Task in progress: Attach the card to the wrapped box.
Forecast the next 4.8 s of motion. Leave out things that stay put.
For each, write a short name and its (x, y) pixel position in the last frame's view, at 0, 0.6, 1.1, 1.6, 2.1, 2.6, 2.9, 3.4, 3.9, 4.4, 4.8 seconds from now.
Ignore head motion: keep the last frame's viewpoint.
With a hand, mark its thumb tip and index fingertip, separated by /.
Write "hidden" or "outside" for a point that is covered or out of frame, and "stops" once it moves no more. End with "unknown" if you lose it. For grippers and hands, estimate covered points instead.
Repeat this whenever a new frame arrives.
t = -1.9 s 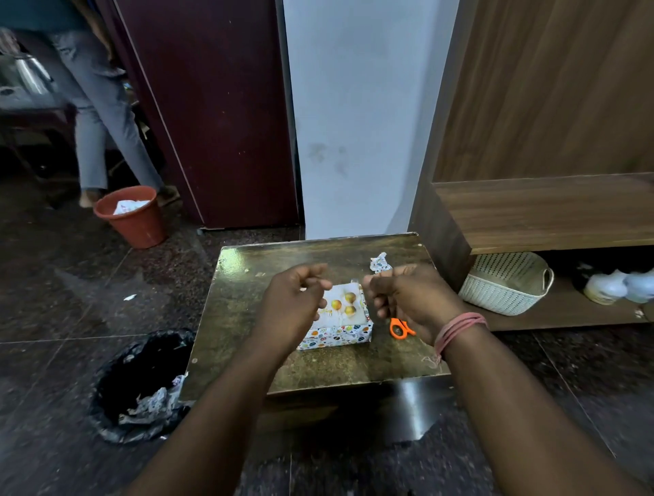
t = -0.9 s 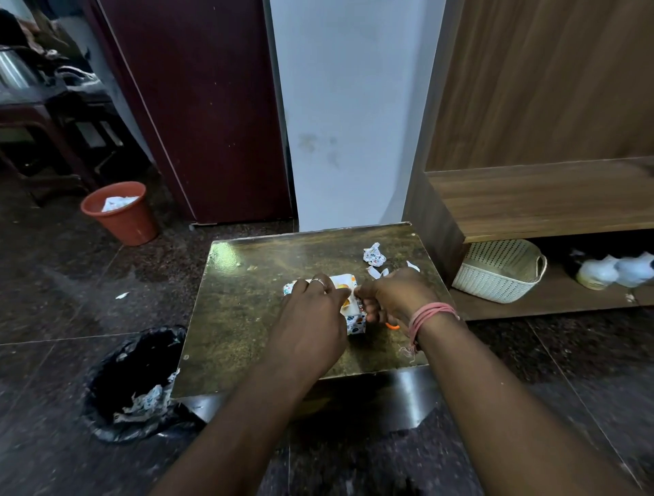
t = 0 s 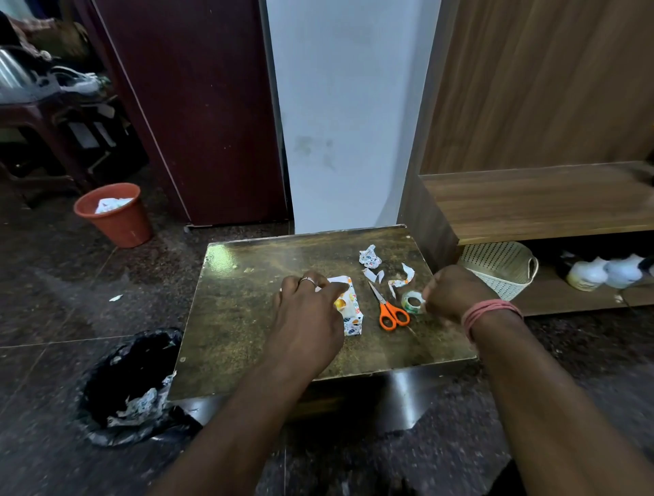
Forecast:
orange-handled scissors: (387, 309) (387, 309) (387, 309) (387, 309) (387, 309) (387, 309) (387, 309) (377, 306) (355, 262) (330, 286) (330, 282)
roll of clear tape: (413, 302) (394, 285) (338, 266) (331, 279) (320, 281) (308, 284) (300, 286) stops
left hand: (331, 305)/(345, 278) (348, 294)/(365, 276) (341, 276)/(338, 251) (339, 277)/(338, 261) (332, 266)/(331, 271) (324, 271)/(338, 258) (321, 268)/(337, 258) (314, 266)/(331, 254) (313, 260)/(331, 254) (310, 255)/(334, 254) (315, 259)/(339, 258)
right hand: (425, 309)/(427, 305) (393, 291)/(400, 300) (357, 264)/(348, 255) (345, 269)/(344, 269) (342, 247)/(343, 250) (342, 251)/(339, 255) (362, 259)/(361, 265) (383, 311)/(390, 311) (360, 280)/(356, 287) (342, 303)/(336, 325) (335, 295)/(335, 314)

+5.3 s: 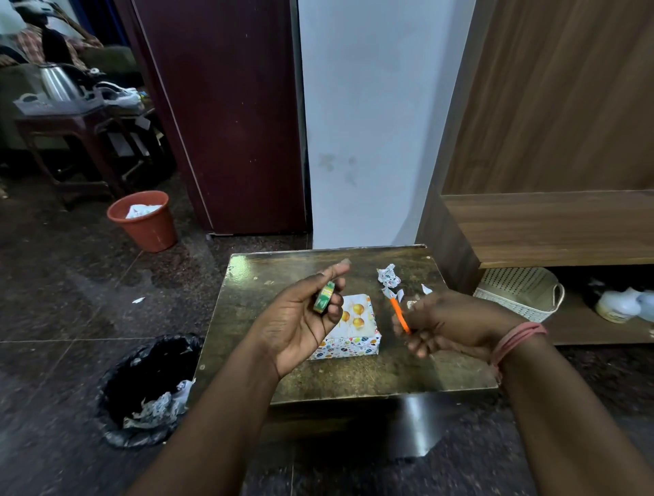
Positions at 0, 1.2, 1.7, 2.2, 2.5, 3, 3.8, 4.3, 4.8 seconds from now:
orange-handled scissors: (398, 310) (401, 337) (401, 337) (401, 337) (401, 337) (401, 337) (401, 337) (401, 337) hidden
roll of clear tape: (324, 298) (336, 285) (334, 294) (410, 303) (430, 326) stops
piece of clear tape: (342, 266) (337, 253) (343, 255) (333, 258) (340, 268) (354, 279) (306, 308) (307, 313) hidden
left hand: (333, 276)/(351, 270) (339, 287)/(347, 256) (347, 295)/(350, 259) (331, 280)/(340, 259) (333, 287)/(348, 270) (334, 305)/(353, 284) (291, 315)/(299, 311) (307, 312)/(299, 312) (307, 313)/(298, 315)
right hand: (393, 325)/(397, 332) (339, 290)/(337, 276) (343, 298)/(344, 286) (419, 310)/(415, 299) (418, 307)/(431, 313) (362, 277)/(358, 285) (317, 315)/(315, 315) (318, 319)/(319, 323) (327, 309)/(326, 319)

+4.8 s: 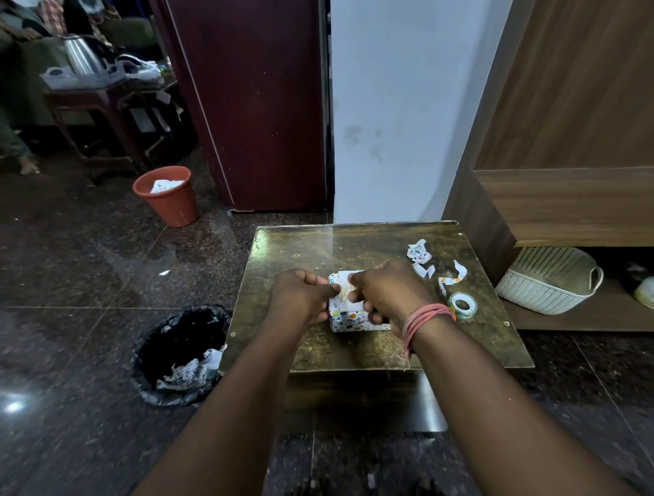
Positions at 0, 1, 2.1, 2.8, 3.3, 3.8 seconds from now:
orange-handled scissors: hidden hidden hidden (448, 338) (511, 354) outside
wooden cabinet door: (358, 403) (358, 403) (358, 403) (358, 403) (358, 403) (367, 416)
left hand: (335, 286)/(326, 287) (326, 277)/(323, 282) (346, 270)/(337, 258) (422, 393)/(443, 372) (469, 411)/(471, 396) (530, 421)/(523, 369)
right hand: (358, 282)/(357, 291) (401, 266)/(401, 277) (446, 284)/(442, 291) (450, 341)/(456, 342) (494, 342)/(496, 364) (607, 416)/(597, 430)

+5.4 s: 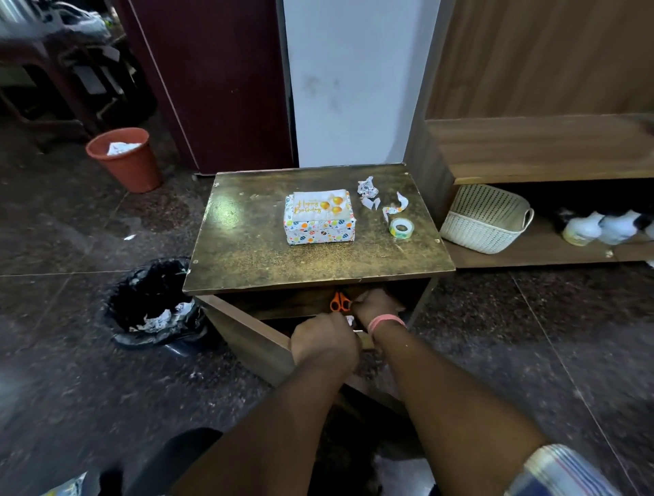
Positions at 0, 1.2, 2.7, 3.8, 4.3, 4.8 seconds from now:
roll of clear tape: (402, 228) (368, 326) (374, 297) hidden hidden hidden
curled paper strip: (398, 206) (398, 206) (398, 206) (390, 210) (407, 234) (385, 239)
wooden cabinet door: (291, 366) (310, 385) (311, 344) (303, 291) stops
left hand: (339, 330)/(332, 328) (348, 328)/(337, 330) (348, 332)/(360, 311) (377, 220)/(388, 203) (405, 216)/(402, 221) (381, 236)/(391, 232)
right hand: (353, 304)/(353, 309) (375, 332)/(383, 338) (390, 321)/(383, 310) (392, 211)/(390, 199) (403, 233)/(396, 231) (406, 210)/(397, 203)

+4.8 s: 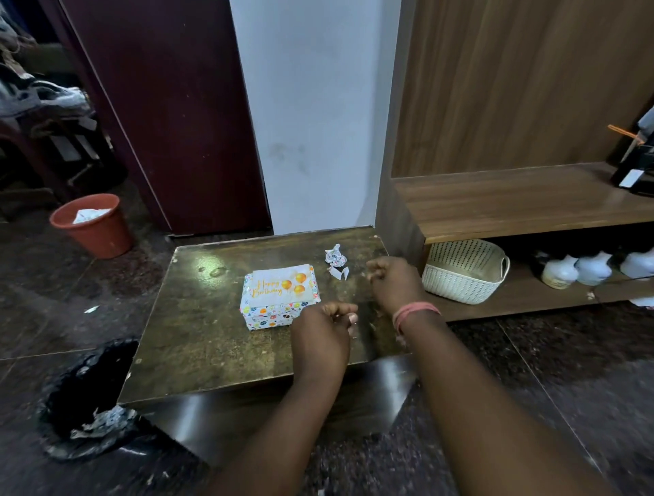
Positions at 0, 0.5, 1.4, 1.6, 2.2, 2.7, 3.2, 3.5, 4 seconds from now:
crumpled wrapping paper scrap: (335, 256) (335, 256) (335, 256) (335, 256) (335, 256) (335, 256) (335, 256) (334, 255) (277, 239)
curled paper strip: (353, 319) (349, 317) (342, 313) (339, 315) (342, 312) (309, 279) (285, 271) (258, 267) (223, 276)
left hand: (349, 316)/(358, 312) (340, 312)/(345, 305) (344, 310)/(348, 301) (341, 310)/(345, 303) (344, 306)/(346, 297) (316, 279)/(313, 266) (289, 275)/(287, 264) (265, 270)/(262, 260) (229, 277)/(226, 268)
right hand: (375, 280)/(366, 273) (375, 274)/(368, 280) (362, 272)/(360, 274) (366, 271)/(364, 272) (359, 305)/(342, 306) (315, 272)/(323, 265) (333, 275)/(336, 282) (337, 255)/(332, 228) (268, 247)/(259, 249)

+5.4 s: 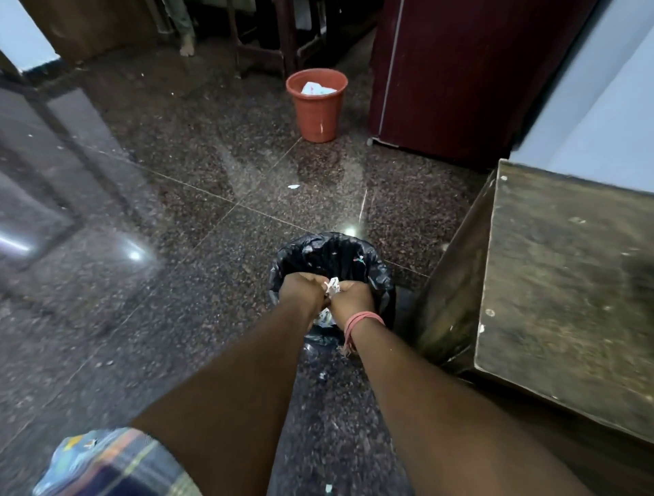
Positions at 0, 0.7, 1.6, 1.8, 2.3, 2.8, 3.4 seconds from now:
left hand: (319, 290)/(327, 287) (329, 290)/(329, 285) (339, 253)/(349, 248) (399, 230)/(416, 219) outside outside outside
right hand: (330, 297)/(321, 297) (335, 291)/(329, 280) (351, 257)/(335, 253) (416, 244)/(396, 241) outside outside outside

